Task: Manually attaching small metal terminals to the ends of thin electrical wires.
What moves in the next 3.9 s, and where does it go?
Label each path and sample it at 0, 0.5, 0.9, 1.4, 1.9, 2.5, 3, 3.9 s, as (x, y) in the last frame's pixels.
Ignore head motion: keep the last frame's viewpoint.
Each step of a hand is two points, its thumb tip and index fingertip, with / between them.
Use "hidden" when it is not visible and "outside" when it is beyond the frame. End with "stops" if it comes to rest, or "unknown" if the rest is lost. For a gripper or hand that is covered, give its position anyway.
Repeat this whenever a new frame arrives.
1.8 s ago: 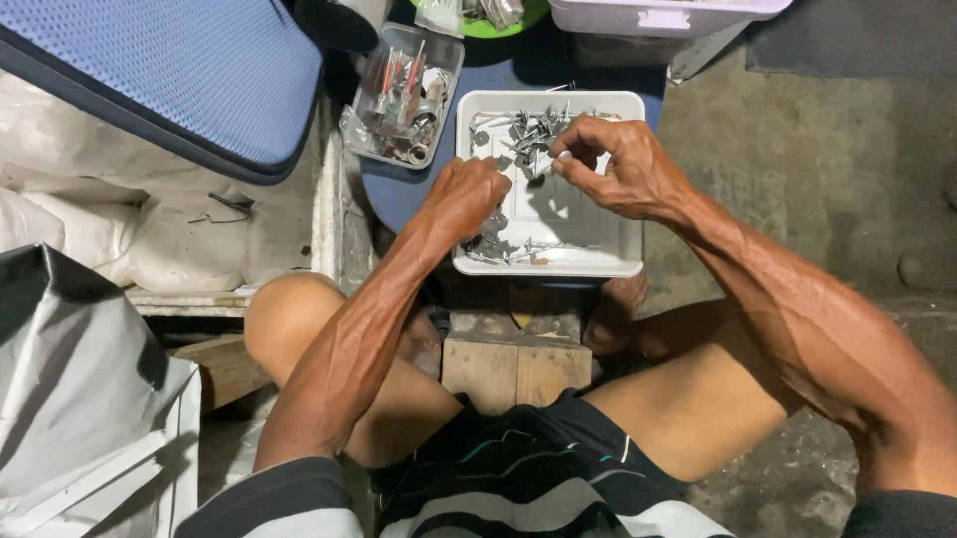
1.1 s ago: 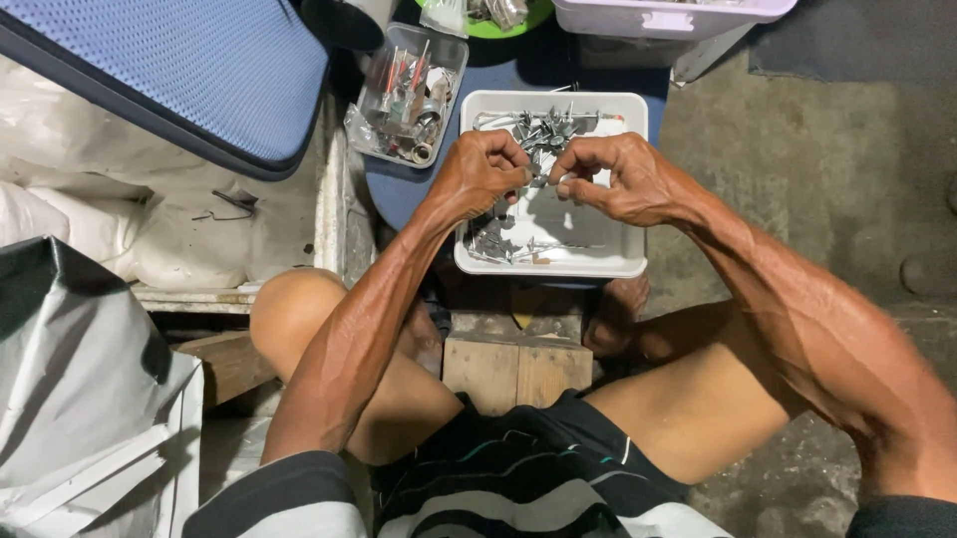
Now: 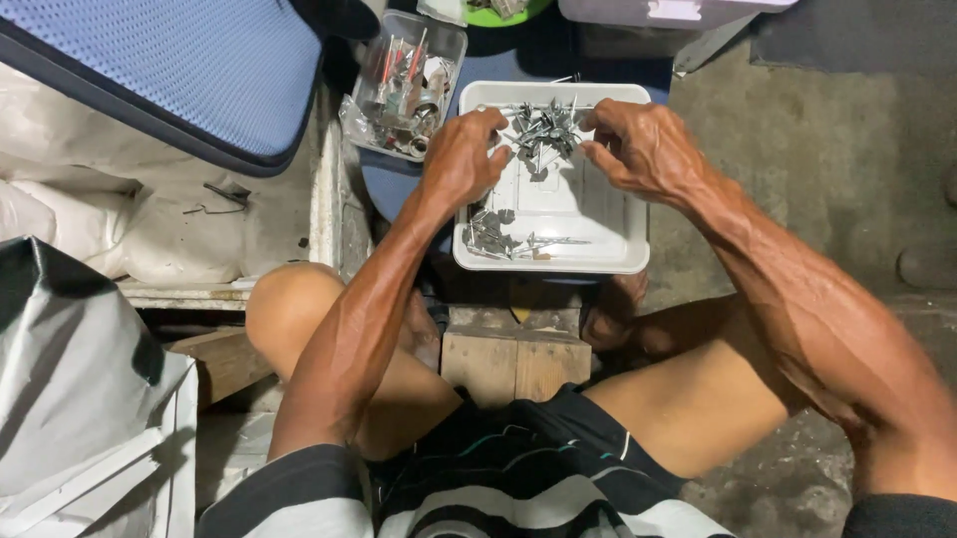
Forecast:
left hand: (505, 149)/(505, 122) (509, 151)/(517, 135) (500, 169)/(509, 161) (538, 143)/(524, 140) (538, 144)/(536, 139) (517, 112)/(516, 110) (583, 133)/(590, 124) (576, 117)/(586, 109)
right hand: (586, 143)/(588, 127) (565, 178)/(549, 146) (616, 196)/(603, 184) (582, 206)/(567, 183) (614, 135)/(609, 118) (598, 136)/(588, 125) (632, 98)/(624, 89) (620, 114)/(618, 114)

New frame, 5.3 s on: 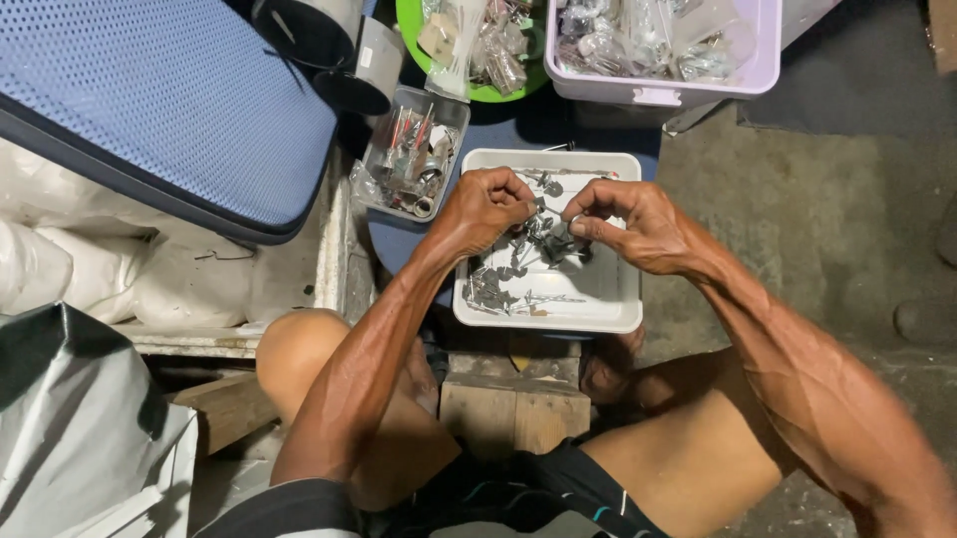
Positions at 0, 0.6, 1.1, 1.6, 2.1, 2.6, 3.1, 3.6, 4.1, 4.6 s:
left hand: (522, 212)/(532, 202) (538, 223)/(548, 214) (484, 183)/(489, 189) (559, 202)/(547, 207) (514, 249)/(518, 254) (476, 260)/(491, 265) (489, 264)/(481, 266) (511, 242)/(514, 242) (514, 240)/(517, 243) (534, 218)/(535, 212)
right hand: (573, 227)/(563, 219) (568, 236)/(568, 228) (578, 226)/(580, 208) (567, 227)/(564, 197) (566, 216)/(567, 213) (568, 219)/(566, 215) (569, 236)/(567, 234) stops

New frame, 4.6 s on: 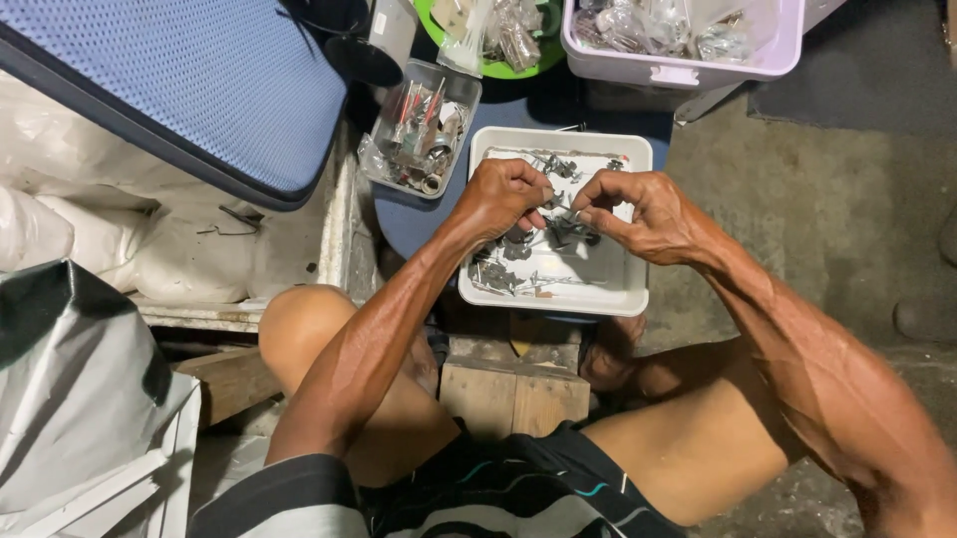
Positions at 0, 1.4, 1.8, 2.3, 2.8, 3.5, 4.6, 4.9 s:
metal roofing nail: hidden hidden hidden hidden hidden hidden (610, 182) (607, 203)
left hand: (546, 197)/(547, 191) (542, 184)/(545, 181) (550, 197)/(551, 187) (546, 189)/(549, 181) (529, 187)/(539, 184) (495, 139)/(505, 141) (586, 203)/(591, 180) (584, 210)/(595, 210)
right hand: (583, 214)/(575, 210) (583, 205)/(575, 200) (571, 213)/(567, 211) (576, 205)/(577, 201) (555, 145)/(572, 134) (612, 263)/(590, 220) (617, 197)/(614, 179) (616, 215)/(604, 183)

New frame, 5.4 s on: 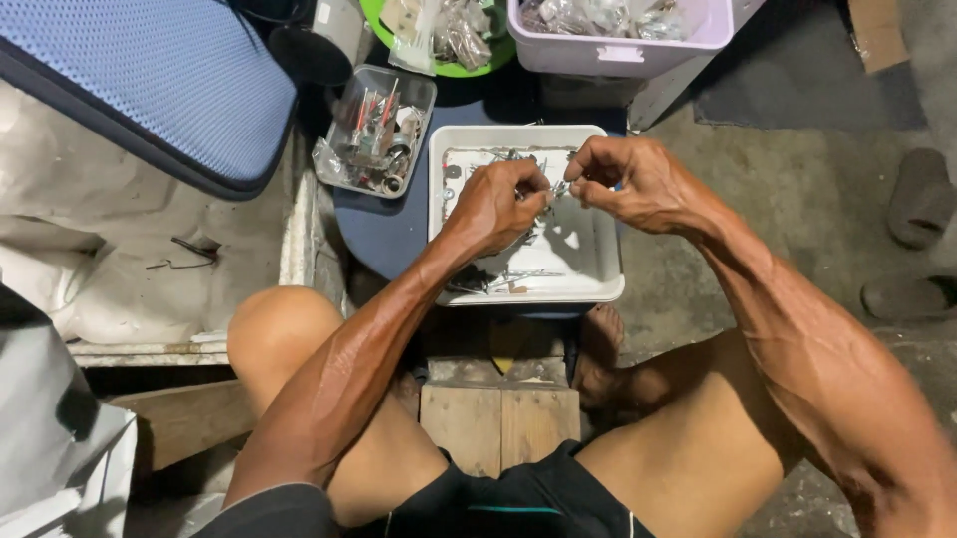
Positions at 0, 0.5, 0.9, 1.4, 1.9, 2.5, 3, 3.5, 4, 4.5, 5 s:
metal roofing nail: hidden hidden (571, 163) (571, 181) (545, 182) hidden hidden hidden hidden hidden hidden
left hand: (544, 195)/(547, 196) (527, 163)/(528, 150) (547, 177)/(572, 169) (550, 191)/(561, 199) (558, 192)/(559, 171) (528, 173)/(527, 140) (537, 189)/(543, 195) (556, 187)/(553, 191) (537, 176)/(540, 175) (505, 167)/(514, 173) (543, 193)/(549, 200)
right hand: (577, 190)/(568, 180) (562, 223)/(552, 208) (574, 168)/(569, 163) (583, 192)/(579, 179) (555, 185)/(560, 180) (577, 206)/(574, 192) (569, 193)/(567, 174) (563, 187)/(575, 185) (595, 209)/(590, 208) (583, 165)/(578, 162) (576, 188)/(570, 179)

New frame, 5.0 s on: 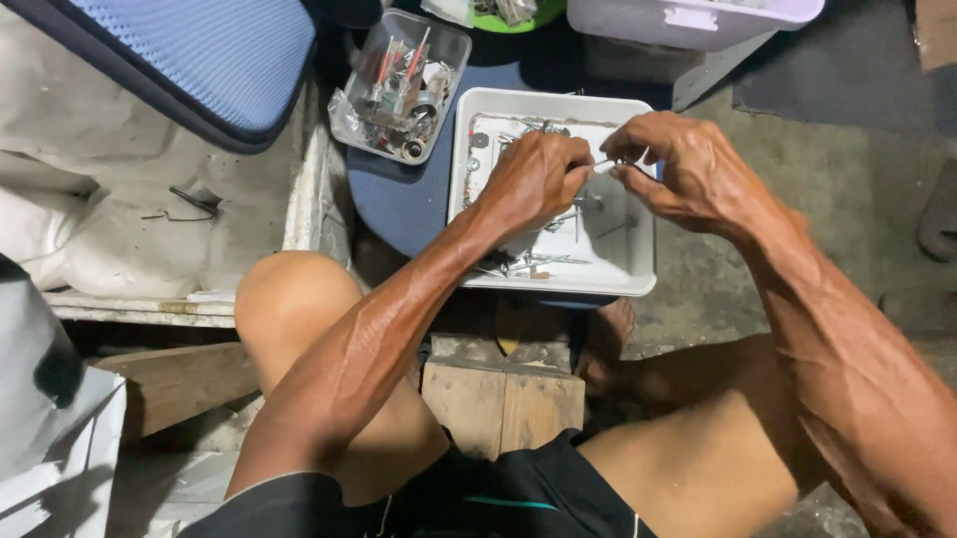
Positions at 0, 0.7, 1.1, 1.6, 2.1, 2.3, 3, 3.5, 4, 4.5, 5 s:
metal roofing nail: hidden hidden hidden hidden (608, 159) (625, 150) (612, 150) (621, 169) (640, 149) (641, 145) hidden
left hand: (580, 173)/(586, 180) (596, 172)/(592, 188) (605, 181)/(604, 176) (566, 138)/(568, 145) (597, 153)/(615, 139) (601, 164)/(607, 167) (614, 159)/(606, 142) (596, 180)/(602, 178) (597, 184)/(596, 191) (608, 168)/(600, 155) (548, 166)/(561, 166)
right hand: (621, 170)/(616, 159) (617, 168)/(630, 168) (614, 170)/(628, 179) (596, 168)/(591, 158) (612, 159)/(609, 156) (634, 143)/(629, 139) (625, 148)/(632, 149) (627, 157)/(635, 169) (651, 130)/(653, 141) (660, 116)/(656, 126) (605, 168)/(612, 148)

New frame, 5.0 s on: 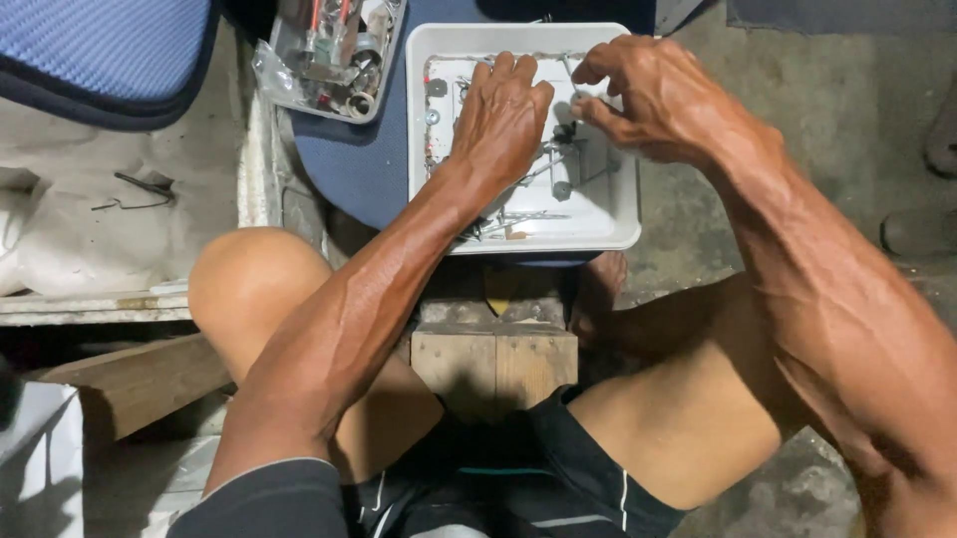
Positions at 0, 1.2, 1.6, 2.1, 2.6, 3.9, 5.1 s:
metal roofing nail: hidden (576, 77) (572, 58) (566, 78) hidden hidden hidden
metal roofing nail: hidden hidden hidden hidden hidden (587, 87) (593, 138)
left hand: (516, 111)/(531, 109) (576, 83)/(566, 82) (561, 64)/(559, 59) (566, 75)/(559, 75) (531, 82)/(542, 83) (549, 95)/(558, 103) (488, 138)/(488, 167)
right hand: (576, 107)/(583, 83) (595, 67)/(594, 73) (603, 36)/(602, 53) (567, 101)/(561, 49) (628, 95)/(634, 96) (597, 95)/(598, 82) (599, 132)/(613, 110)

